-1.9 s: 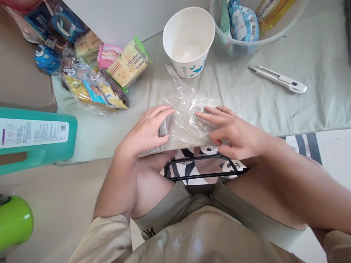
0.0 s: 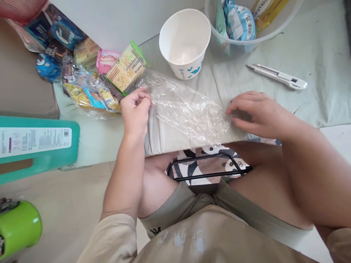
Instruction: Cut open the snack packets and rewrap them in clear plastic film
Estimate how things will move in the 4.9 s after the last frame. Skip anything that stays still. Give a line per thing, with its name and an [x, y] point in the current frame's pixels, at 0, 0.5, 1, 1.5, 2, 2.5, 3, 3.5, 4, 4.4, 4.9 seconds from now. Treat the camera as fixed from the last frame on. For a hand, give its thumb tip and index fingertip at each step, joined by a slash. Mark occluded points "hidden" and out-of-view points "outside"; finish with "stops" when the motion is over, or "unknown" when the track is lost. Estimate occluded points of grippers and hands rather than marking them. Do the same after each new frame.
clear plastic film sheet: [186, 108] [185, 107] [193, 106] [193, 112] [199, 119] [200, 115] [206, 99] [199, 100] [200, 96] [199, 100] [195, 104]
left hand: [149, 101]/[151, 101] [148, 87]/[148, 93] [149, 78]/[143, 78] [161, 93]/[154, 88] [170, 99]/[157, 97] [172, 94]/[162, 88] [206, 108]/[199, 101] [186, 96]/[188, 97] [189, 92]/[186, 95] [184, 89]/[183, 93] [175, 86]/[174, 92]
right hand: [234, 121]/[227, 115] [217, 115]/[217, 111] [228, 111]/[227, 104] [230, 123]/[221, 104] [224, 101]/[221, 90] [200, 112]/[208, 108] [206, 90]/[206, 89] [203, 99]/[208, 99] [209, 101]/[213, 99] [212, 102]/[213, 100] [211, 113]/[211, 111]

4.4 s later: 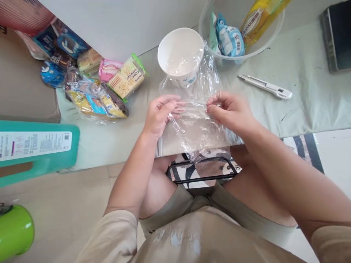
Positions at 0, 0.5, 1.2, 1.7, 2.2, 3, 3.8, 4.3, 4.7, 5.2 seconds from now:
clear plastic film sheet: [195, 108] [191, 111] [190, 116] [177, 110] [171, 106] [179, 114] [201, 108] [196, 104] [205, 104] [202, 113]
left hand: [180, 98]/[180, 101] [173, 94]/[171, 100] [177, 90]/[175, 98] [141, 81]/[144, 87] [123, 79]/[131, 86] [153, 81]/[159, 87] [181, 103]/[185, 94] [186, 107]/[184, 100] [189, 111]/[187, 110] [179, 105]/[181, 108]
right hand: [207, 110]/[207, 108] [205, 119]/[205, 118] [200, 108]/[204, 113] [199, 125]/[200, 115] [204, 130]/[203, 112] [210, 102]/[212, 94] [205, 110]/[199, 101] [207, 103]/[203, 104] [213, 98]/[213, 105] [215, 102]/[221, 108]

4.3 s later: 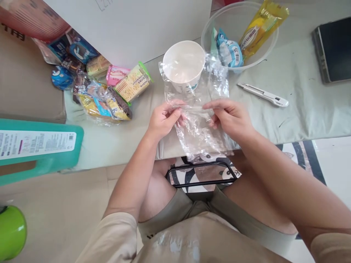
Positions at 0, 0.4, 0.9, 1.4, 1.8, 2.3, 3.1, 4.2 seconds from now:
clear plastic film sheet: [197, 110] [206, 109] [203, 118] [200, 118] [193, 117] [197, 120] [188, 115] [196, 104]
left hand: [188, 112]/[186, 105] [191, 116]/[189, 115] [181, 110]/[184, 112] [177, 102]/[184, 117] [181, 110]/[174, 104] [184, 115]/[175, 102] [181, 103]/[171, 93] [192, 110]/[182, 110]
right hand: [208, 109]/[204, 110] [213, 104]/[214, 110] [215, 108]/[221, 114] unknown

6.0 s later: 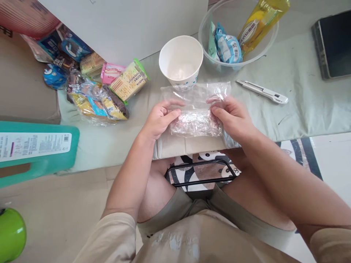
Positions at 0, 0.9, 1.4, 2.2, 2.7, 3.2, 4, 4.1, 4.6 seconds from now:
clear plastic film sheet: [196, 112] [191, 108] [198, 128] [201, 105] [201, 104] [198, 111] [200, 122] [199, 122] [203, 123]
left hand: [185, 113]/[183, 107] [178, 115]/[172, 102] [190, 116]/[186, 116] [185, 106]/[172, 100] [194, 115]/[198, 97] [195, 108]/[197, 110] [202, 112]/[190, 110] [202, 114]/[190, 105] [203, 125]/[201, 110]
right hand: [208, 109]/[207, 106] [213, 113]/[218, 93] [197, 130]/[210, 139] [202, 112]/[208, 111] [200, 116]/[198, 116] [201, 114]/[210, 100] [200, 112]/[205, 106] [198, 113]/[203, 111] [200, 109]/[205, 111]

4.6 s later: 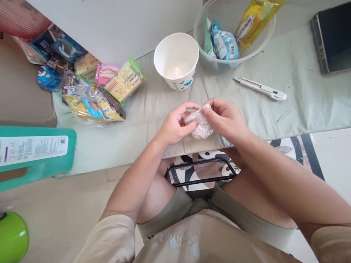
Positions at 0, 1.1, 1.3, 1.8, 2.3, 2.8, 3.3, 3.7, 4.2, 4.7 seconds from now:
clear plastic film sheet: [200, 123] [183, 103] [169, 68] [177, 65] stops
brown and yellow snack packets in clear film: [103, 105] [103, 105] [103, 105] hidden hidden hidden [98, 104] [103, 102] [44, 99] [180, 111]
light blue biscuit packet: [93, 108] [93, 108] [93, 108] hidden hidden hidden [88, 107] [88, 129] stops
left hand: [201, 124]/[199, 109] [180, 109]/[173, 97] [164, 73]/[160, 57] [171, 65]/[184, 70] [172, 71]/[178, 74] unknown
right hand: [197, 108]/[203, 110] [203, 107]/[208, 98] [211, 99]/[216, 94] [207, 99]/[206, 101] [204, 102]/[203, 109] [200, 105]/[202, 111] [181, 109]/[186, 115] [171, 114]/[178, 118] [171, 114]/[179, 118] [187, 102]/[189, 103]

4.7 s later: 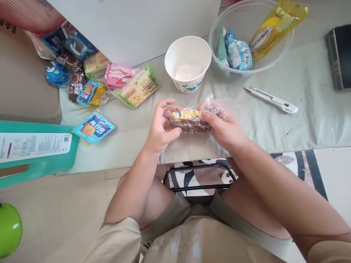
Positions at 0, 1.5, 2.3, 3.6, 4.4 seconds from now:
brown and yellow snack packets in clear film: [192, 119] [195, 132] [191, 123] [196, 123] [178, 108]
white utility knife: [273, 100] [273, 100] [252, 110] [205, 138] [211, 142]
left hand: [186, 130]/[174, 103] [202, 128]/[186, 120] [186, 105]/[174, 116] [192, 114]/[186, 119] [162, 97]/[158, 107]
right hand: [200, 110]/[200, 110] [216, 101]/[216, 108] [240, 111]/[253, 109] [196, 134]/[200, 149] [207, 140]/[214, 150]

